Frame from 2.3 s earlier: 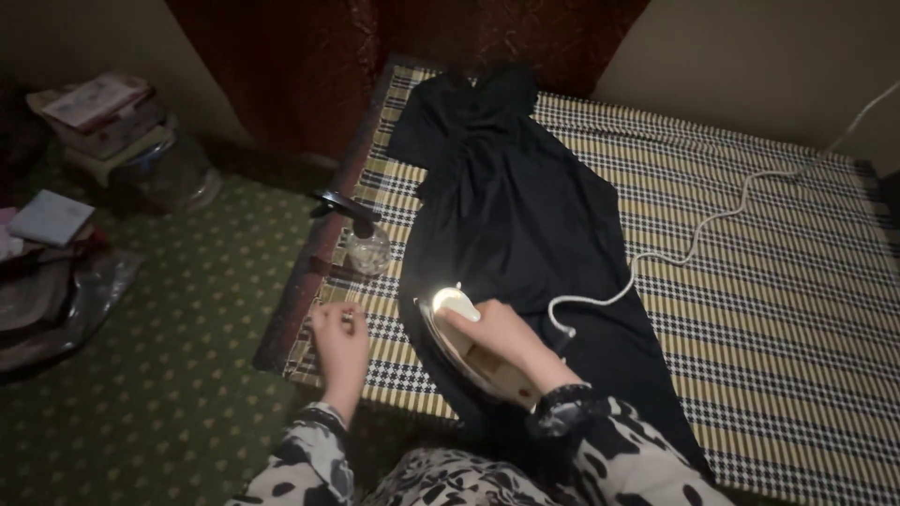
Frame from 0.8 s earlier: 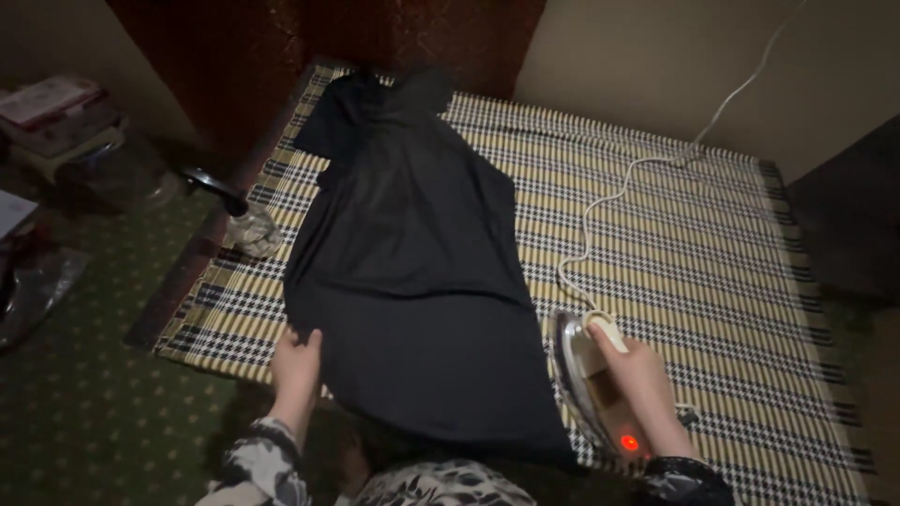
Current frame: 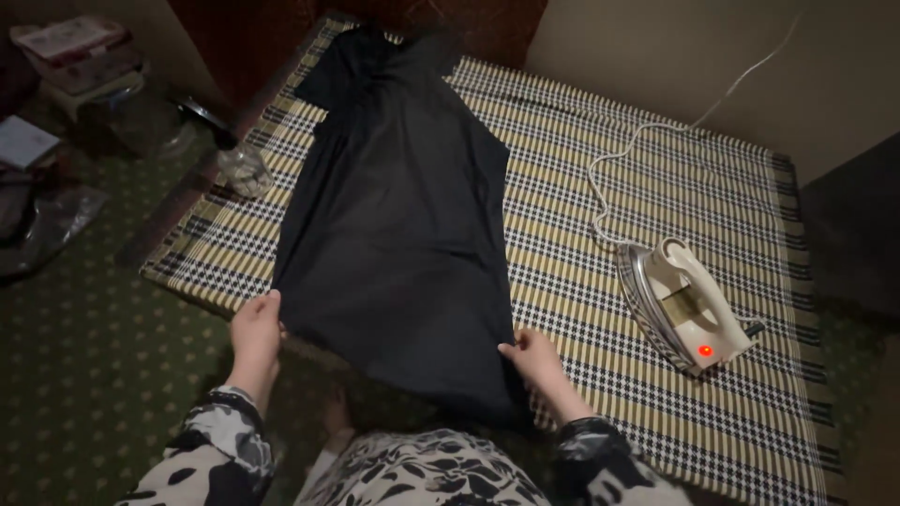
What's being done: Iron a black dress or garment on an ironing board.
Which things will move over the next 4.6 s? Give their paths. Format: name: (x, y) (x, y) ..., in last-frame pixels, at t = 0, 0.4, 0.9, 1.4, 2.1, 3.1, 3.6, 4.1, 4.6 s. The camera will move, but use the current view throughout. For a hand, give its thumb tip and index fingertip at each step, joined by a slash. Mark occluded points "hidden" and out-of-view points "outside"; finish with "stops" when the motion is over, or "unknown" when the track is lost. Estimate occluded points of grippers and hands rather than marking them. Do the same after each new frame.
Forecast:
black garment: (401, 232) (383, 266) (382, 239) (368, 200) (414, 219) (421, 224) (418, 235) (414, 235) (410, 232)
left hand: (275, 293)/(282, 305) (251, 362)/(261, 365) (273, 288)/(255, 289) (317, 197)/(293, 191) (344, 179)/(320, 158) (303, 200)/(280, 194) (271, 248)/(270, 258) (255, 294)/(254, 302) (247, 268)/(228, 259)
right hand: (505, 346)/(517, 341) (512, 434)/(511, 436) (497, 327)/(505, 328) (444, 175)/(455, 192) (542, 205)/(547, 213) (523, 270)/(549, 266) (512, 338)/(516, 340) (497, 369)/(509, 369) (509, 342)/(520, 352)

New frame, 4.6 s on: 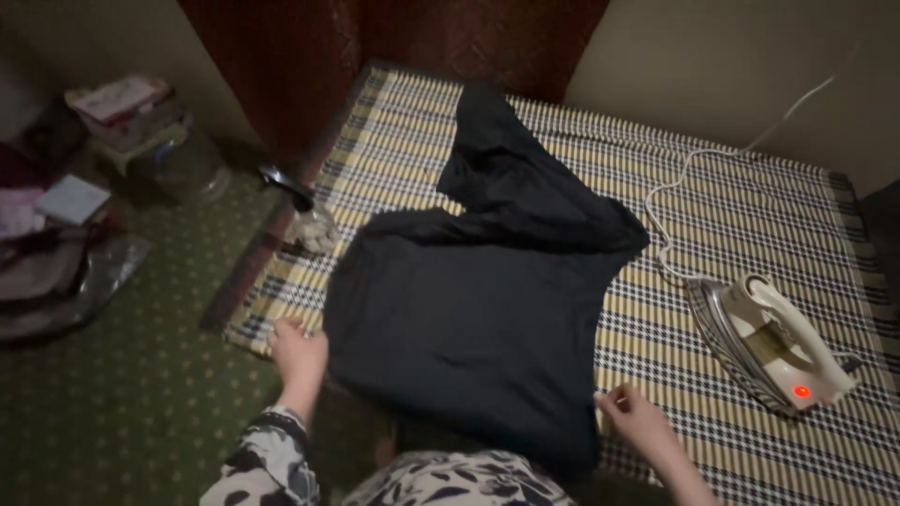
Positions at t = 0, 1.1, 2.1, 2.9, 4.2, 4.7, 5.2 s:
black garment: (485, 288) (439, 247) (464, 273) (462, 282) (487, 270) stops
clear spray bottle with black nozzle: (311, 222) (400, 288) (484, 401) (558, 491) (314, 261) (279, 261) (279, 260)
left hand: (315, 330)/(296, 322) (403, 318)/(396, 263) (333, 287)/(329, 273) (343, 277)/(340, 265) (335, 287)/(314, 258) (305, 278)/(269, 272) (347, 298)/(309, 279)
right hand: (593, 398)/(604, 406) (381, 308)/(437, 239) (464, 350)/(484, 343) (562, 410)/(566, 415) (337, 298)/(365, 238) (418, 293)/(444, 261) (756, 324)/(802, 314)

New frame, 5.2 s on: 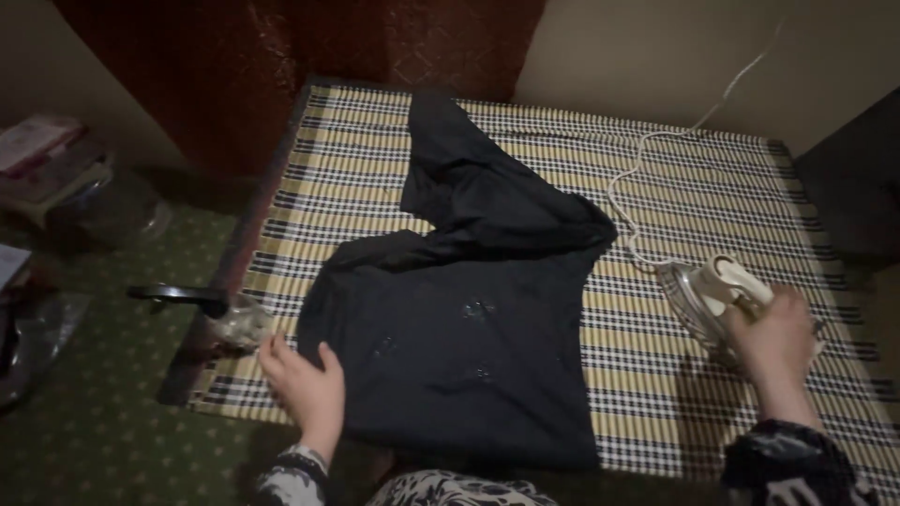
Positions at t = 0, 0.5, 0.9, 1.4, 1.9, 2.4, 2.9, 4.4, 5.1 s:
black garment: (464, 288) (464, 288) (464, 288) (464, 290) (456, 288) (454, 295) (463, 288) (476, 287) (483, 282)
cream electric iron: (731, 312) (751, 323) (733, 407) (703, 434) (586, 407) (561, 387) (521, 363) (473, 376) (558, 362)
left hand: (322, 345)/(277, 332) (451, 365)/(435, 337) (346, 364)/(295, 358) (311, 357)/(299, 365) (301, 359)/(294, 375) (313, 326)/(304, 337) (297, 317)/(302, 323) (386, 258)/(373, 219) (423, 223)/(417, 207)
right hand: (730, 311)/(771, 297) (753, 303)/(768, 308) (711, 388)/(704, 400) (665, 383)/(673, 407) (552, 383)/(574, 390) (537, 353)/(549, 363) (490, 345)/(516, 336) (448, 385)/(475, 368) (532, 347)/(551, 349)

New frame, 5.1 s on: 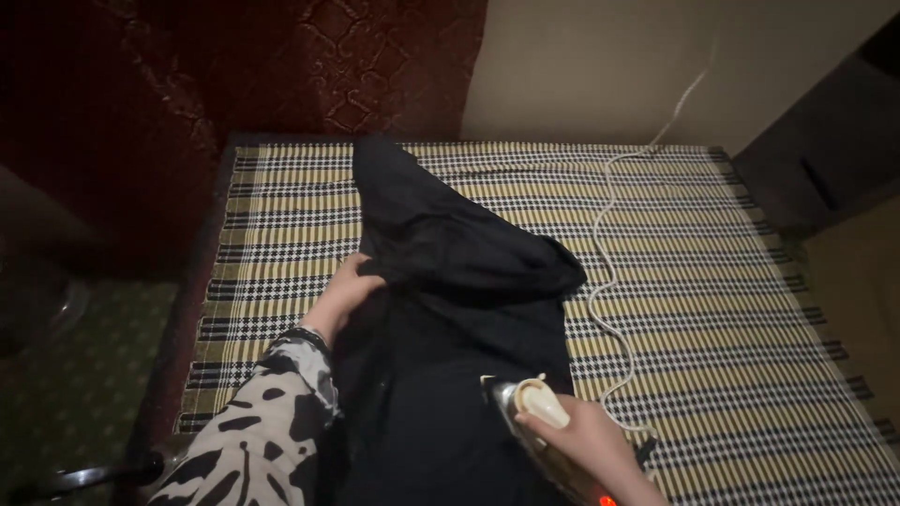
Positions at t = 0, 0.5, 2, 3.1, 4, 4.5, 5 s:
black garment: (457, 330) (450, 338) (425, 340) (423, 331) (435, 339) (442, 358) (442, 358)
cream electric iron: (560, 443) (450, 350) (390, 342) (378, 415) (368, 466) (351, 443) (335, 471)
left hand: (385, 284)/(376, 265) (366, 289)/(346, 266) (284, 413)/(268, 428) (250, 451)/(245, 465) (249, 474)/(241, 472) outside outside
right hand: (524, 413)/(542, 404) (400, 327)/(428, 323) (338, 318)/(360, 317) (329, 412)/(357, 393) (301, 488)/(344, 453) (286, 444)/(330, 420) (265, 483)/(319, 452)

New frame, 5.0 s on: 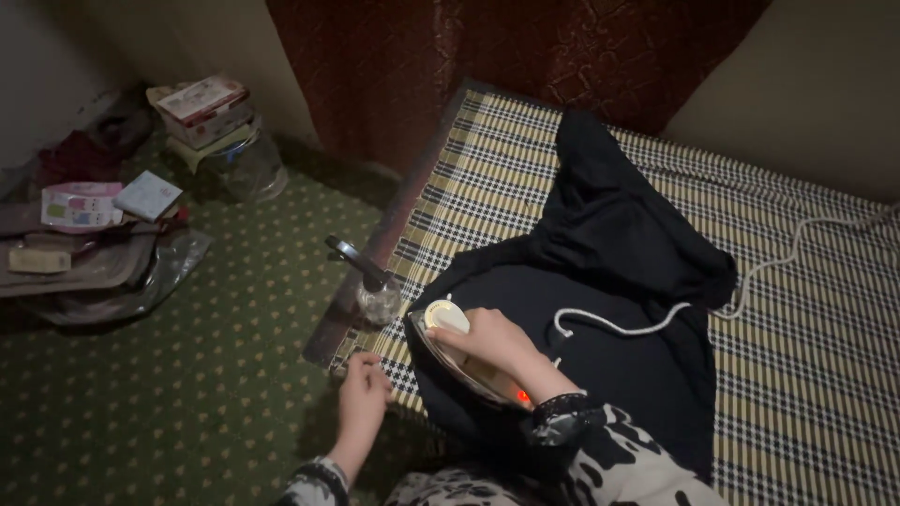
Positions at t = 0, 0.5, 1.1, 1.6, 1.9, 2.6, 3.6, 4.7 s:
black garment: (584, 302) (584, 302) (584, 302) (584, 302) (584, 302) (584, 302) (591, 324) (584, 322)
cream electric iron: (475, 354) (566, 380) (740, 475) outside outside outside outside outside
left hand: (382, 370)/(378, 365) (403, 347)/(405, 326) (466, 312)/(448, 298) (589, 316)/(569, 297) (596, 326)/(576, 299) (647, 361)/(633, 337) (698, 388)/(711, 389) (705, 380)/(697, 373)
right hand: (430, 333)/(461, 337) (533, 343)/(558, 350) (694, 414)/(733, 421) (843, 428)/(881, 411) outside outside outside outside

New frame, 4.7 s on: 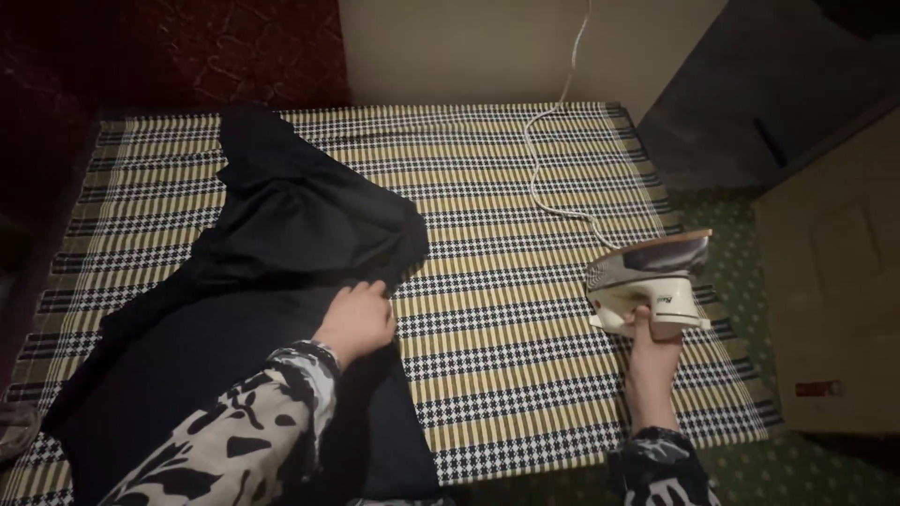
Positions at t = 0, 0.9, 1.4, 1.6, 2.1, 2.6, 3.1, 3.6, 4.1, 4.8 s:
black garment: (274, 323) (263, 358) (333, 385) (311, 371) (313, 347) (322, 345) (338, 354) (314, 365) (315, 373) (291, 373)
left hand: (386, 323)/(386, 319) (185, 243)/(182, 224) (68, 198)/(88, 168) (28, 179)/(9, 104) (256, 410)/(264, 392) (344, 284)/(311, 244) (284, 184)/(306, 184) (294, 302)/(292, 276) (327, 265)/(320, 265) (253, 251)/(266, 238)
right hand: (639, 309)/(646, 305) (373, 482)/(383, 487) (585, 465)/(606, 439) (638, 428)/(662, 415) (591, 382)/(596, 368) (575, 363)/(567, 347) (546, 348)/(545, 338) (519, 352)/(517, 342) (501, 330)/(485, 324) (383, 344)/(397, 328)

